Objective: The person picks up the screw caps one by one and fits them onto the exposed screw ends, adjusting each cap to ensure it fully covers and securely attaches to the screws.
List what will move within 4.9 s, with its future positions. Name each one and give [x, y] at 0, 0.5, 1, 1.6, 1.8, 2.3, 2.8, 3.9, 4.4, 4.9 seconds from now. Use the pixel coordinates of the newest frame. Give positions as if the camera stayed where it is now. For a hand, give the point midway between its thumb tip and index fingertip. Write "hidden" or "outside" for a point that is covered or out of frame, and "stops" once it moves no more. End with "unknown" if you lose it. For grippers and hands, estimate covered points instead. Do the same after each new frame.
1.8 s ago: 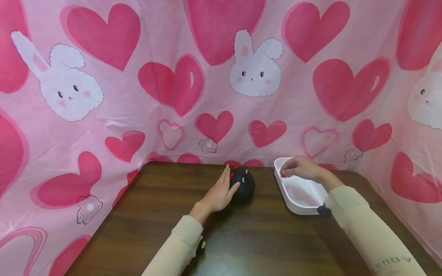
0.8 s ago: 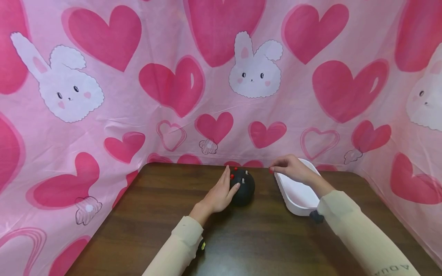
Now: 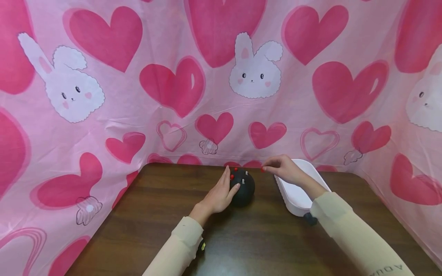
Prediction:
red screw cap: [264, 168] [260, 167] [256, 166] [252, 168] [250, 168] [248, 170] stops
right hand: [262, 169] [258, 168] [254, 167] [249, 168] [248, 169] [246, 170] [245, 173] [257, 172] [269, 169] [277, 167]

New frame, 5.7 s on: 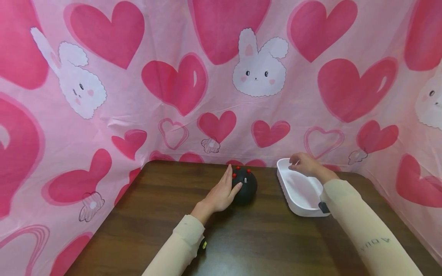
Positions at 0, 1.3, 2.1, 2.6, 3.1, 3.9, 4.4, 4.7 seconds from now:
right hand: [291, 166] [298, 173] [303, 179] [305, 181] [304, 185] [305, 187] [302, 186] [299, 188]

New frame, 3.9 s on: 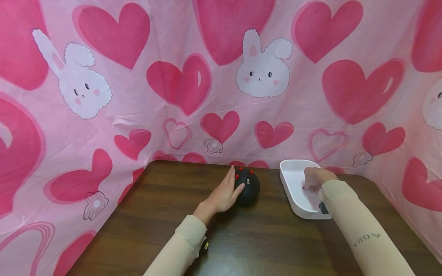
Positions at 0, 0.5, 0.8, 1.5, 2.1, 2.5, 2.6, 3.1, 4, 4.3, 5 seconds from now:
red screw cap: [304, 188] [305, 188] [300, 186] [289, 182] [285, 174] [281, 171] [280, 170] [274, 170] [260, 176] [256, 176] hidden
right hand: [308, 189] [306, 188] [302, 190] [290, 183] [286, 174] [282, 171] [281, 171] [273, 171] [259, 177] [254, 177] unknown

